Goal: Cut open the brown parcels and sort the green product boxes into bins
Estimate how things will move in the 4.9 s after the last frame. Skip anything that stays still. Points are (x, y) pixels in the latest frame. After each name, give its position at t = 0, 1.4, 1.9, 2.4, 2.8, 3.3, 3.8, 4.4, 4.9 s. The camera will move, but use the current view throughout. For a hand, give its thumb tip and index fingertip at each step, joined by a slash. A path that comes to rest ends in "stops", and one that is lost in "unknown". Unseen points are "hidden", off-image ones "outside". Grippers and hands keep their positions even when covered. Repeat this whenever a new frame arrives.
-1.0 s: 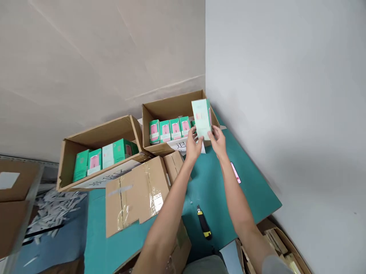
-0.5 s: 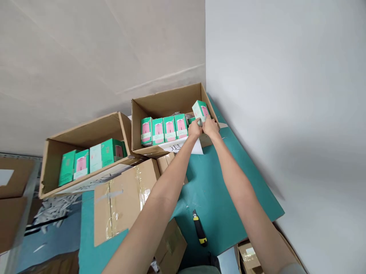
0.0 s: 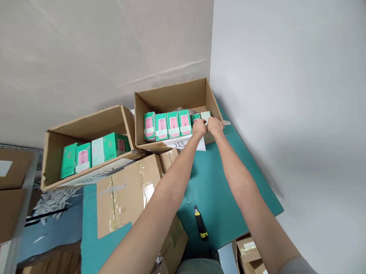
open cardboard box with plastic wrap: (170, 245) outside outside hidden hidden hidden hidden hidden hidden
small brown parcel with white label: (169, 160) (169, 160) (169, 160) (169, 160) (169, 160) (169, 160) (179, 169) (179, 231) (139, 266)
left hand: (206, 126)/(208, 122) outside unknown

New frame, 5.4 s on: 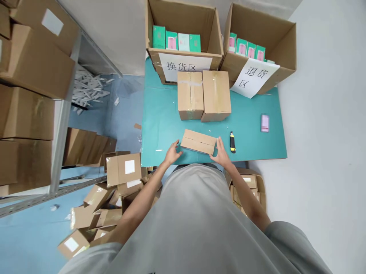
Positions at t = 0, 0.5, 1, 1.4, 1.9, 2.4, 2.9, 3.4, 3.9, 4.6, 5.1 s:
left hand: (182, 152)/(179, 140) (187, 150)/(186, 147) (182, 151)/(183, 150) (188, 149)/(186, 148) (185, 143)/(186, 145) (179, 148)/(178, 150) (185, 149)/(184, 151) (181, 143)/(180, 147) (187, 155)/(185, 149) (183, 148)/(181, 143) (186, 143)/(184, 142)
right hand: (210, 155)/(215, 139) (212, 149)/(213, 144) (217, 147)/(213, 146) (217, 147)/(216, 144) (218, 142)/(217, 141) (221, 146)/(219, 146) (215, 152)/(213, 143) (212, 143)/(211, 142) (211, 151)/(211, 146) (214, 144)/(214, 140) (212, 140)/(211, 144)

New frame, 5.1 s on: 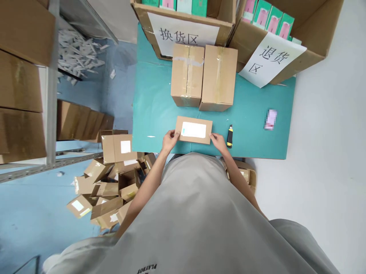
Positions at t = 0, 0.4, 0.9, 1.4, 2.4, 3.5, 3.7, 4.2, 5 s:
small brown parcel with white label: (194, 130) (194, 130) (197, 134) (206, 137) (194, 137) stops
yellow and black utility knife: (230, 137) (230, 137) (230, 137) (230, 137) (203, 132) (237, 112) (198, 140) (190, 138) (255, 140)
left hand: (179, 132)/(177, 132) (177, 132)/(174, 132) (182, 133)/(180, 132) (203, 140)/(199, 136) (182, 140)/(182, 131) (190, 126)/(185, 110) (188, 144)/(185, 130) (187, 143)/(186, 129) (185, 142)/(184, 129)
right hand: (207, 133)/(206, 137) (207, 134)/(207, 129) (210, 135)/(210, 132) (224, 135)/(224, 136) (200, 133)/(202, 130) (231, 113)/(232, 110) (195, 141)/(193, 136) (187, 139)/(186, 133) (239, 140)/(237, 139)

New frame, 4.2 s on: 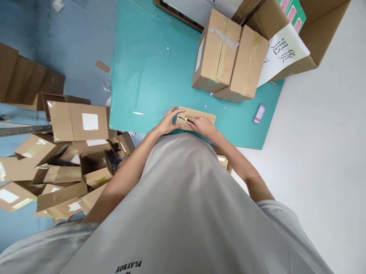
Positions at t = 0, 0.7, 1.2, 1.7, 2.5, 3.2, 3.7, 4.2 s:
small brown parcel with white label: (196, 120) (195, 120) (183, 118) (201, 117) (203, 117) (203, 118) (206, 117) (203, 116)
yellow and black utility knife: (190, 122) (251, 131) (214, 127) (223, 112) (197, 127) (195, 133) (226, 129) (222, 124)
left hand: (185, 127)/(184, 111) (184, 126)/(181, 111) (163, 122)/(159, 106) (183, 115)/(186, 108) (191, 113)/(189, 110) (190, 113)/(189, 110) (209, 125)/(211, 109) (205, 131)/(214, 119)
right hand: (187, 123)/(185, 116) (236, 130)/(234, 129) (205, 121)/(206, 125) (214, 114)/(216, 115) (197, 131)/(196, 120) (199, 138)/(197, 129) (225, 132)/(224, 122) (221, 126)/(220, 118)

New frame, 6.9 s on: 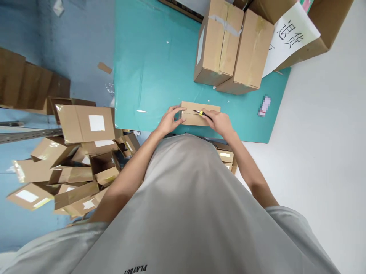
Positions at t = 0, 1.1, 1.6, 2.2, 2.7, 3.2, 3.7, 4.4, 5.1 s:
small brown parcel with white label: (200, 114) (200, 113) (184, 113) (208, 114) stops
yellow and black utility knife: (204, 115) (213, 116) (228, 118) (228, 110) (219, 120) (207, 124) (208, 132) (228, 121) (225, 122)
left hand: (184, 120)/(186, 109) (185, 118)/(183, 109) (166, 115)/(160, 108) (192, 121)/(190, 115) (203, 110)/(200, 106) (202, 110)/(200, 106) (202, 111)/(200, 107) (221, 120)/(224, 114) (218, 119)/(222, 113)
right hand: (204, 116)/(201, 110) (219, 115)/(213, 115) (222, 116)/(223, 121) (222, 112)/(224, 115) (218, 121)/(215, 114) (207, 126)/(205, 118) (207, 135)/(207, 128) (229, 122)/(226, 116) (226, 124)/(224, 116)

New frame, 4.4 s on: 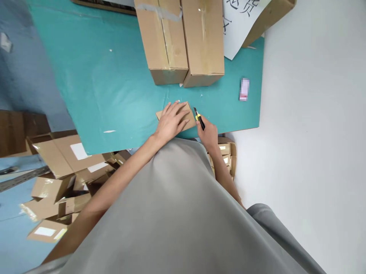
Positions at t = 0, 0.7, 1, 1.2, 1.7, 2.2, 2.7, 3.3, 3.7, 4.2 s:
yellow and black utility knife: (200, 119) (196, 121) (198, 126) (199, 130) (210, 118) (207, 113) stops
left hand: (189, 121)/(192, 113) (186, 120)/(190, 113) (188, 122)/(191, 116) (190, 122)/(191, 117) (189, 122)/(188, 115) (169, 126)/(156, 112) (170, 125)/(157, 111) (165, 128)/(160, 112) (165, 127)/(161, 110) (159, 121)/(162, 111)
right hand: (198, 121)/(197, 114) (196, 123)/(195, 115) (198, 129)/(199, 121) (199, 133)/(199, 128) (209, 119)/(211, 114) (193, 117)/(189, 111) (193, 118)/(187, 114) (188, 114)/(186, 107) stops

